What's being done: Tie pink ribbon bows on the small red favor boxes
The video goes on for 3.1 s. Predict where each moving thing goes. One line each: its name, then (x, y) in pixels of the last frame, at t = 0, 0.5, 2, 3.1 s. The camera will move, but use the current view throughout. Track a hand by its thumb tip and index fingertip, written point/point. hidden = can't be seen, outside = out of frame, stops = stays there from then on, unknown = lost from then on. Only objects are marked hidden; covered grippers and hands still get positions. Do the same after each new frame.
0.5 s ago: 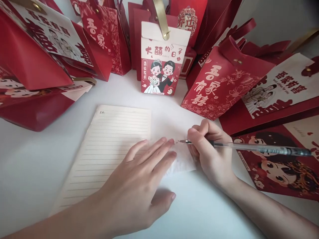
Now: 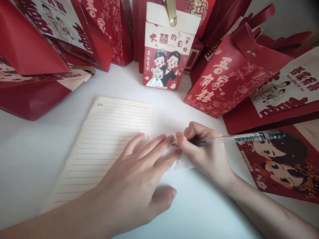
clear pen with black grip: (227, 139) (224, 139) (188, 142) (188, 142)
left hand: (172, 186)/(184, 159) (173, 187)/(185, 160) (179, 215)/(198, 206) unknown
right hand: (177, 133)/(193, 146) (176, 134)/(191, 147) (204, 119)/(188, 107) unknown

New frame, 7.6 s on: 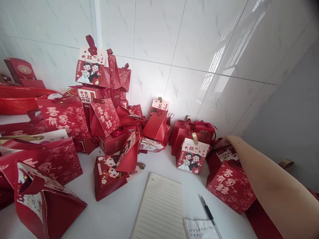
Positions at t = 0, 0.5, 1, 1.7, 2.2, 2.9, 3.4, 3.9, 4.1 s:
small red favor box with pink ribbon bow: hidden hidden (244, 111) (178, 188) (178, 188) (189, 178) (199, 187) stops

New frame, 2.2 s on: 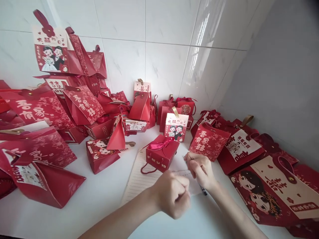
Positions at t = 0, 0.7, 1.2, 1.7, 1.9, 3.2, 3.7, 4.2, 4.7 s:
small red favor box with pink ribbon bow: (162, 153) (168, 143) (177, 148) (176, 146) (176, 147) (179, 148) (180, 147) (176, 150) (176, 151)
left hand: (186, 198)/(174, 203) (167, 147)/(161, 132) (168, 148)/(165, 140) (169, 150)/(166, 141) (168, 149)/(165, 141) (166, 149)/(163, 151) (174, 160)/(172, 163) (173, 155)/(162, 146) (172, 152)/(165, 134)
right hand: (190, 159)/(196, 177) (175, 159)/(177, 144) (175, 170)/(192, 135) (179, 169)/(187, 136) (178, 170)/(189, 136) (187, 165)/(186, 139) (186, 162)/(187, 138) (184, 164)/(186, 138) (184, 165)/(185, 140)

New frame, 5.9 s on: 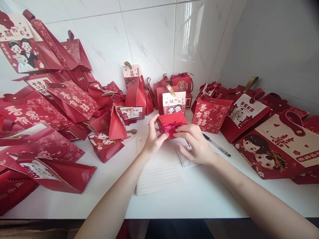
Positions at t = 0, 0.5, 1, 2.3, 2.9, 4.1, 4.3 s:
small red favor box with pink ribbon bow: (173, 125) (174, 128) (175, 129) stops
left hand: (169, 133)/(161, 114) (168, 133)/(164, 118) (164, 125)/(163, 118) (177, 134)/(165, 119) stops
right hand: (179, 142)/(174, 135) (172, 143)/(167, 134) (172, 142)/(170, 140) (169, 150)/(168, 153) (169, 151)/(169, 155) (181, 145)/(185, 145) (185, 145)/(192, 146)

